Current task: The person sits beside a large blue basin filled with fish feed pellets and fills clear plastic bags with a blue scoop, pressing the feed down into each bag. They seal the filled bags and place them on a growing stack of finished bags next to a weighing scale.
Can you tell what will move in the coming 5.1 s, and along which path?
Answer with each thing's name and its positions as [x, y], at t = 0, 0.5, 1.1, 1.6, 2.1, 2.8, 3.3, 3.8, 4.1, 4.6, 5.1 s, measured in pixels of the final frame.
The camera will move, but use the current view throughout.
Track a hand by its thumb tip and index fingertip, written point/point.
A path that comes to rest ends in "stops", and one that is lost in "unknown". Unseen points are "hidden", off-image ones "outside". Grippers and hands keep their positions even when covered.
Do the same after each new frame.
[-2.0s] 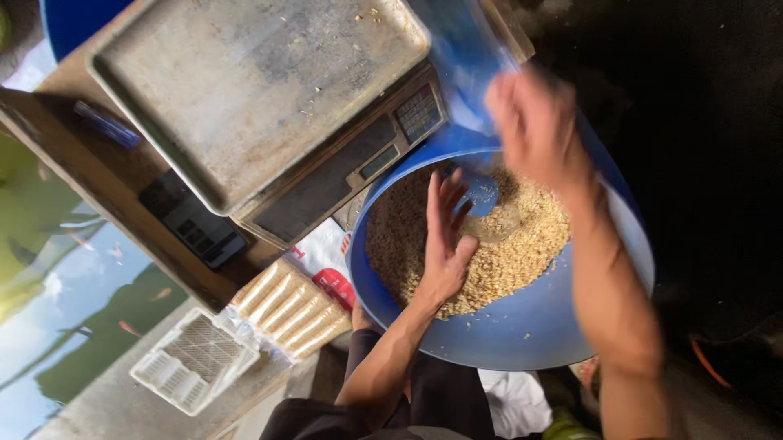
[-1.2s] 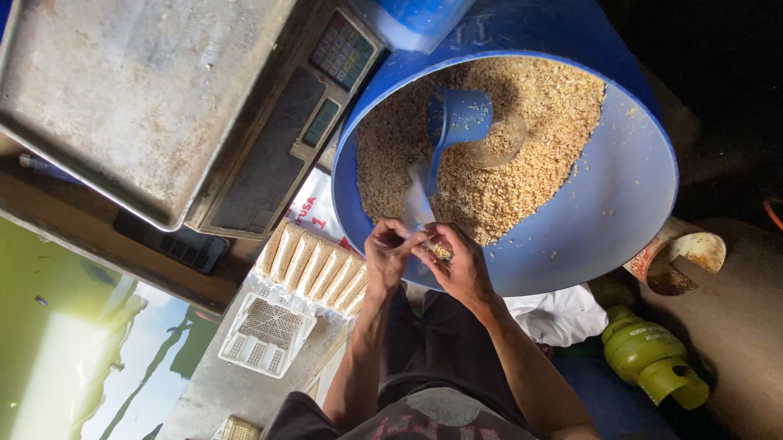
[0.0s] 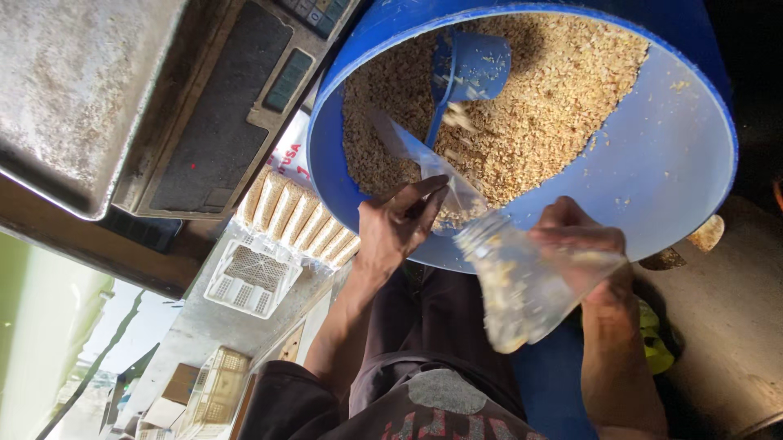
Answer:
blue plastic scoop: [472, 68] [472, 68] [562, 52] [473, 149] [554, 156] [658, 127] [650, 140] [663, 142] [607, 132] [630, 158] [607, 148]
clear plastic funnel: [529, 279] [424, 216] [373, 224] [393, 189] [450, 159] [535, 189] [520, 199] [523, 186] [504, 184] [510, 178] [520, 178]
clear plastic bag with blue print: [422, 159] [397, 147] [371, 143] [364, 122] [368, 132] [413, 167] [436, 174] [426, 163] [427, 155] [421, 161] [432, 162]
left hand: [442, 191]/[440, 176] [401, 194]/[403, 178] [356, 186]/[353, 175] [357, 176]/[354, 174] [402, 148]/[413, 134] [471, 189]/[476, 164] [482, 190]/[480, 184] [467, 189]/[473, 177] [466, 176]/[462, 175] [463, 179]/[465, 170] [466, 191]/[469, 181]
right hand: [597, 279]/[550, 231] [457, 212]/[453, 172] [497, 3]/outside [467, 175]/[473, 188] [518, 195]/[508, 167] [560, 199]/[591, 167] [595, 205]/[618, 187] [578, 208]/[604, 190] [570, 204]/[612, 188] [563, 232]/[589, 215] [552, 231]/[563, 221]

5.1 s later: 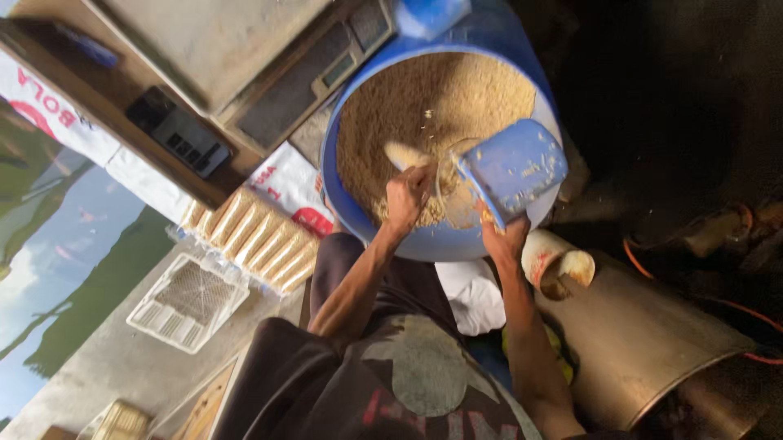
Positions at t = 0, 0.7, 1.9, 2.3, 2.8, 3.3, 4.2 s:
blue plastic scoop: [511, 170] [484, 176] [416, 107] stops
clear plastic funnel: [460, 186] [436, 186] [444, 143] stops
clear plastic bag with blue print: [407, 158] [399, 153] [434, 171] [514, 209] [465, 177] [382, 11] outside
left hand: [428, 179]/[430, 173] [423, 171]/[427, 164] [438, 196]/[414, 156] [408, 192]/[416, 165] [447, 215]/[421, 164] [301, 88]/[265, 5] [305, 49]/outside
right hand: [482, 207]/[488, 202] [474, 212]/[496, 195] [461, 184]/[459, 178] [533, 197]/[528, 187] [508, 177]/[507, 178] outside outside

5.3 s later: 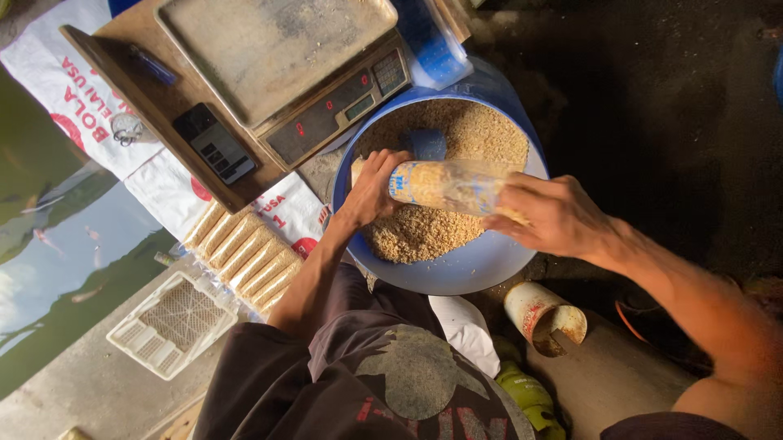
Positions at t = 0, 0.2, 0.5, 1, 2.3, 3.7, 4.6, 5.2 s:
clear plastic bag with blue print: [434, 185] [422, 186] [401, 227] [187, 333] [136, 218] [259, 207] [259, 207] hidden
clear plastic bag with blue print: hidden hidden hidden hidden hidden [443, 58] [387, 207] [380, 200]
left hand: [407, 200]/[407, 156] [394, 208]/[383, 170] [398, 235]/[381, 202] [315, 300]/[286, 274] unknown
right hand: [493, 219]/[498, 202] [486, 217]/[488, 191] [457, 237]/[437, 212] [320, 229]/[312, 240] [190, 192]/[188, 179] [426, 34]/[429, 31] [383, 215]/[379, 203] [389, 230]/[393, 221]

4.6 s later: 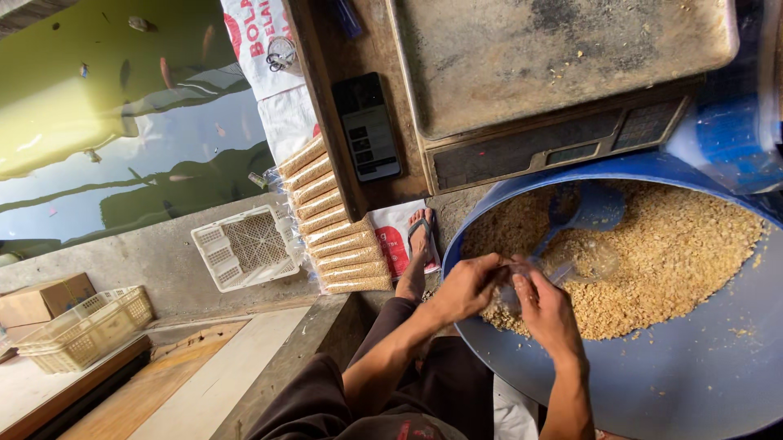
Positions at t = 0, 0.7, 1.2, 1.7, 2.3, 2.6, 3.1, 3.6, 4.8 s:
blue plastic scoop: [589, 207] [589, 207] [589, 207] [589, 207] [589, 207] [589, 207] [589, 207] [599, 208] [665, 335]
clear plastic funnel: [582, 258] [582, 258] [603, 294] [637, 380] [579, 370] [612, 403] [551, 336] [486, 305] [570, 298]
clear plastic bag with blue print: [529, 279] [515, 253] [541, 240] [562, 252] [553, 259] [558, 245] [554, 258] [516, 221] [547, 236]
left hand: [505, 273]/[507, 266] [486, 270]/[478, 261] [517, 258]/[533, 245] [552, 281]/[569, 270] [529, 256]/[542, 242] [544, 279]/[557, 266] [518, 291]/[545, 276] [483, 263]/[492, 255] [567, 262]/[575, 254]
right hand: [515, 280]/[515, 262] [511, 298]/[520, 288] [609, 289]/[621, 286] [688, 405]/[668, 368] [587, 380]/[577, 348] [627, 399]/[633, 369] [574, 343]/[571, 311] [565, 191]/[606, 188] [619, 341]/[625, 327]

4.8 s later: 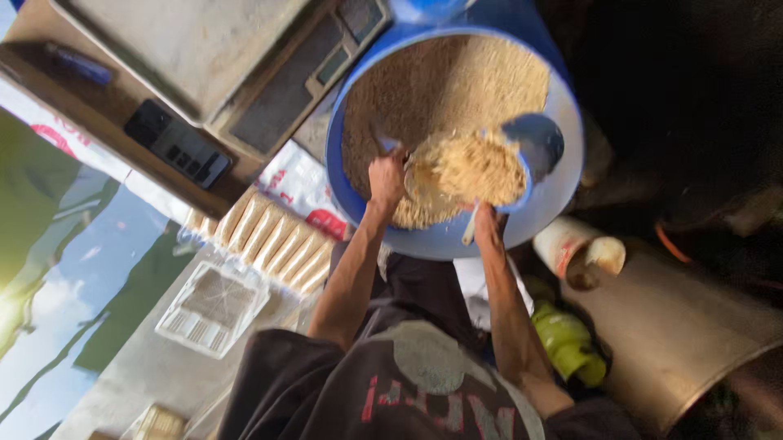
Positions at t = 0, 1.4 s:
blue plastic scoop: [508, 159] [559, 153]
clear plastic funnel: [438, 177] [477, 187]
clear plastic bag with blue print: [387, 144] [407, 159]
left hand: [411, 153]/[414, 144] [439, 178]/[441, 165]
right hand: [482, 184]/[484, 171] [512, 196]/[518, 182]

